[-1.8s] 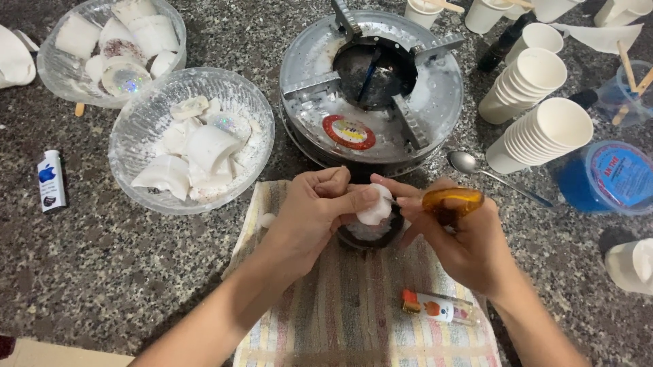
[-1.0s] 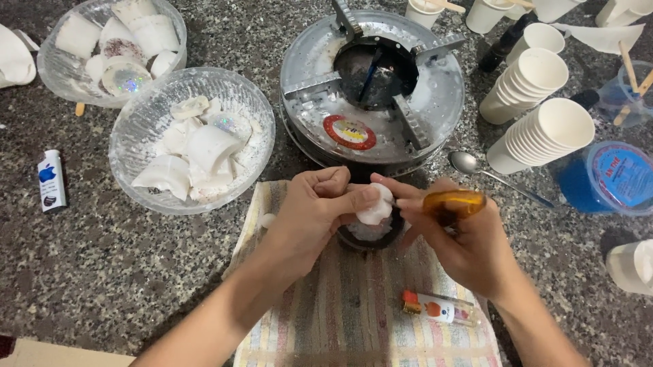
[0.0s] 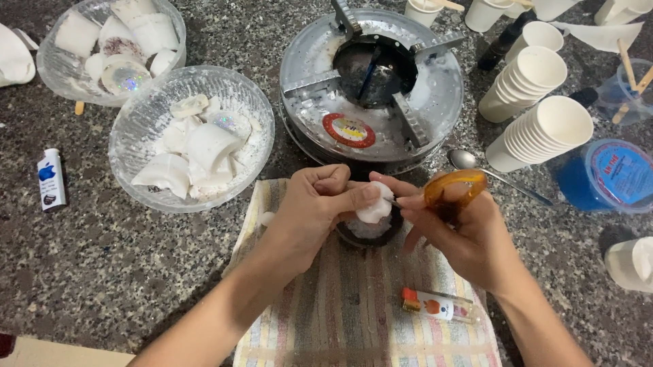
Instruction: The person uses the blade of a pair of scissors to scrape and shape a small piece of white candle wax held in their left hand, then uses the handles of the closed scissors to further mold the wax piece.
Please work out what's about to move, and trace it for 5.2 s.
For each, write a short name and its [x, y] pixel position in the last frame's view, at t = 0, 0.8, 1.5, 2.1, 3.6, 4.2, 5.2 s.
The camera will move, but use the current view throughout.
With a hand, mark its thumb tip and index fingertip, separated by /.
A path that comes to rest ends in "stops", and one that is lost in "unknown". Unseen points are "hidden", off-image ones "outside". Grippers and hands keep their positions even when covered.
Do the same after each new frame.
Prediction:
small white wax piece: [375, 202] [374, 205] [372, 202] [377, 188] [381, 189] [382, 189] [377, 191]
orange-handled scissors: [442, 204] [442, 209] [442, 209] [453, 212] [449, 214] [445, 216] [438, 218]
left hand: [380, 191]/[318, 195] [379, 195]/[317, 195] [377, 193]/[315, 194] [381, 196]/[329, 183] [387, 197]/[371, 195] [388, 195]/[367, 199] [383, 194]/[368, 194]
right hand: [410, 212]/[398, 212] [407, 217]/[402, 237] [411, 219]/[407, 227] [420, 193]/[418, 193] [409, 198]/[402, 200] [407, 203]/[406, 214] [401, 201]/[396, 205]

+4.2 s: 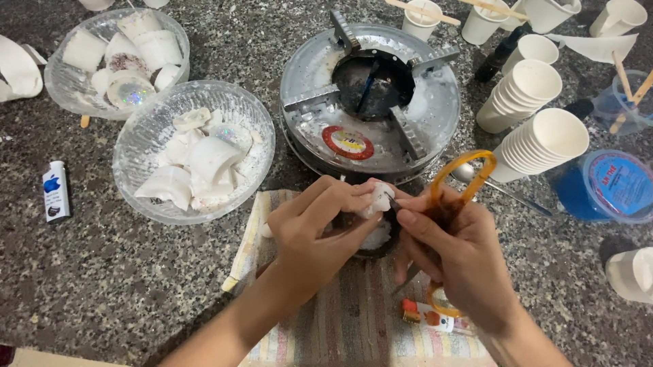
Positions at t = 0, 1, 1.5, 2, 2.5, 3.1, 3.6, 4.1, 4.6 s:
right hand: [403, 211]/[403, 221] [398, 209]/[393, 213] [399, 208]/[393, 212] [398, 210]/[396, 215] [398, 214]/[395, 222] [400, 213]/[393, 217] [398, 214]/[391, 218] [398, 212]/[393, 222] [401, 210]/[396, 223]

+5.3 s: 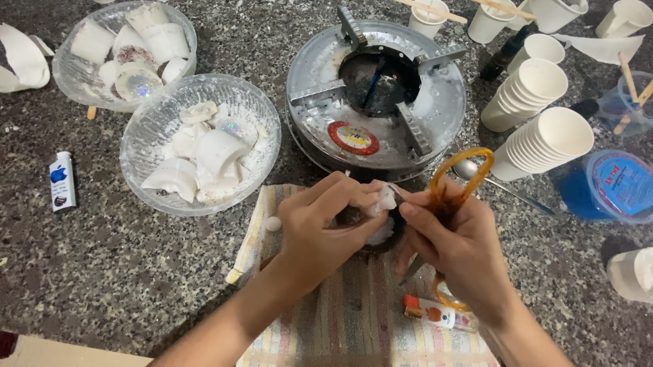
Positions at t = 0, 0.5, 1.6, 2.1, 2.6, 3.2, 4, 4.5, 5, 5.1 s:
orange-handled scissors: [441, 219] [440, 220] [440, 221] [447, 224] [441, 227] [448, 228] [449, 224] [438, 241] [451, 242] [451, 237]
left hand: [389, 204]/[373, 203] [389, 200]/[375, 202] [391, 199]/[373, 200] [389, 198]/[373, 198] [376, 198]/[381, 179] [382, 211]/[380, 178] [389, 212]/[384, 218] [377, 200]/[363, 215] [369, 187]/[351, 213] [376, 191]/[365, 215]
right hand: [405, 204]/[407, 217] [404, 204]/[407, 220] [402, 204]/[393, 209] [410, 206]/[411, 217] [410, 205]/[405, 200] [417, 203]/[413, 203] [407, 195]/[431, 193] [403, 217]/[396, 202] [412, 214]/[414, 195] [413, 204]/[421, 196]

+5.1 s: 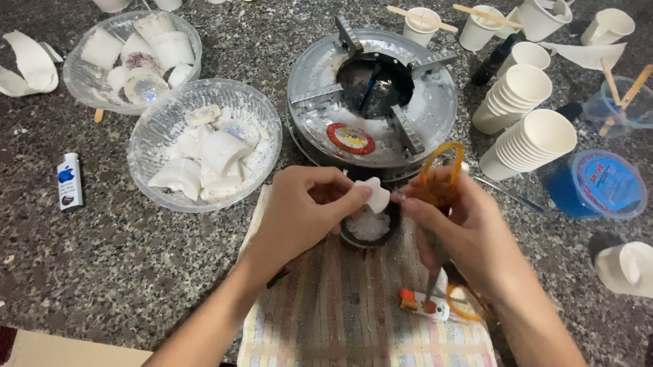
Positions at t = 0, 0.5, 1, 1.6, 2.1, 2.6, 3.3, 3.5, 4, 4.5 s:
small white wax piece: [372, 195] [387, 205] [378, 187] [370, 201] [361, 190] [363, 191] [362, 193] [361, 199] [361, 204] [364, 197]
orange-handled scissors: [442, 231] [446, 224] [441, 215] [436, 212] [436, 209] [440, 207] [441, 204] [452, 204] [439, 197] [439, 201]
left hand: [371, 189]/[360, 212] [359, 184]/[375, 171] [376, 207]/[372, 176] [374, 222]/[374, 189] [368, 213]/[362, 179] [365, 215]/[363, 178] [365, 215]/[373, 173] [371, 224]/[367, 186] [378, 234]/[364, 190] [373, 224]/[373, 175]
right hand: [405, 201]/[413, 194] [398, 203]/[426, 183] [393, 196]/[411, 174] [386, 194]/[406, 168] [403, 202]/[412, 188] [416, 197]/[414, 192] [417, 201]/[416, 195] [430, 196]/[433, 187] [413, 202]/[417, 195] [410, 208]/[414, 205]

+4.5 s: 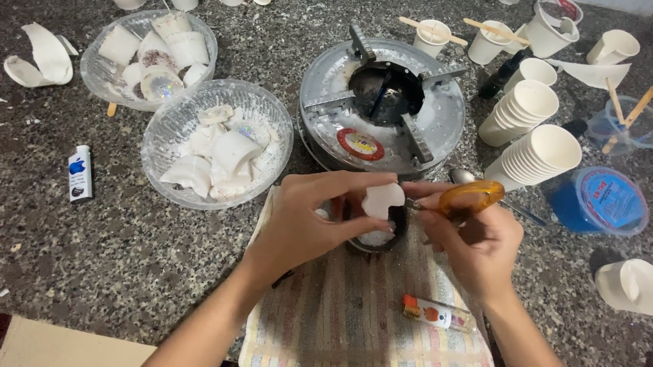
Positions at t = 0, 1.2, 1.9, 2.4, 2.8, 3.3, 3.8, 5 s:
orange-handled scissors: [454, 207] [454, 208] [462, 209] [454, 211] [440, 209] [441, 209] stops
left hand: [390, 226]/[392, 179] [385, 217]/[384, 187] [379, 205]/[391, 178] [379, 207]/[394, 175] [379, 201]/[386, 184] [385, 194]/[390, 180] [386, 190]/[393, 176] [388, 179]/[393, 165]
right hand: [425, 212]/[429, 210] [424, 212]/[424, 206] [432, 211]/[430, 207] [417, 216]/[420, 213] [410, 217]/[410, 215] [411, 219]/[409, 212] [415, 217]/[411, 213] [413, 212]/[410, 208]

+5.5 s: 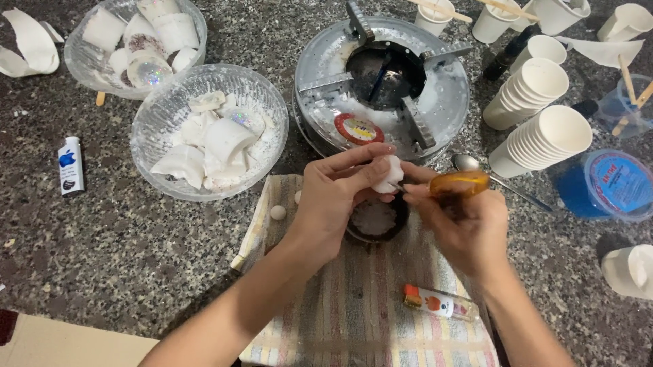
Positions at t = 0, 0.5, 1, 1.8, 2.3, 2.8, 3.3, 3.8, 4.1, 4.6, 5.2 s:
orange-handled scissors: [446, 192] [447, 191] [446, 194] [450, 192] [451, 194] [450, 201] [444, 215] [445, 208] stops
right hand: [413, 195]/[408, 195] [413, 196]/[410, 195] [413, 200]/[408, 198] [417, 196]/[411, 192] [416, 201]/[414, 200] [417, 203]/[413, 196] [422, 200]/[416, 196] [411, 205]/[408, 193] [412, 203]/[408, 177] [408, 202]/[406, 182] [411, 199]/[407, 191]

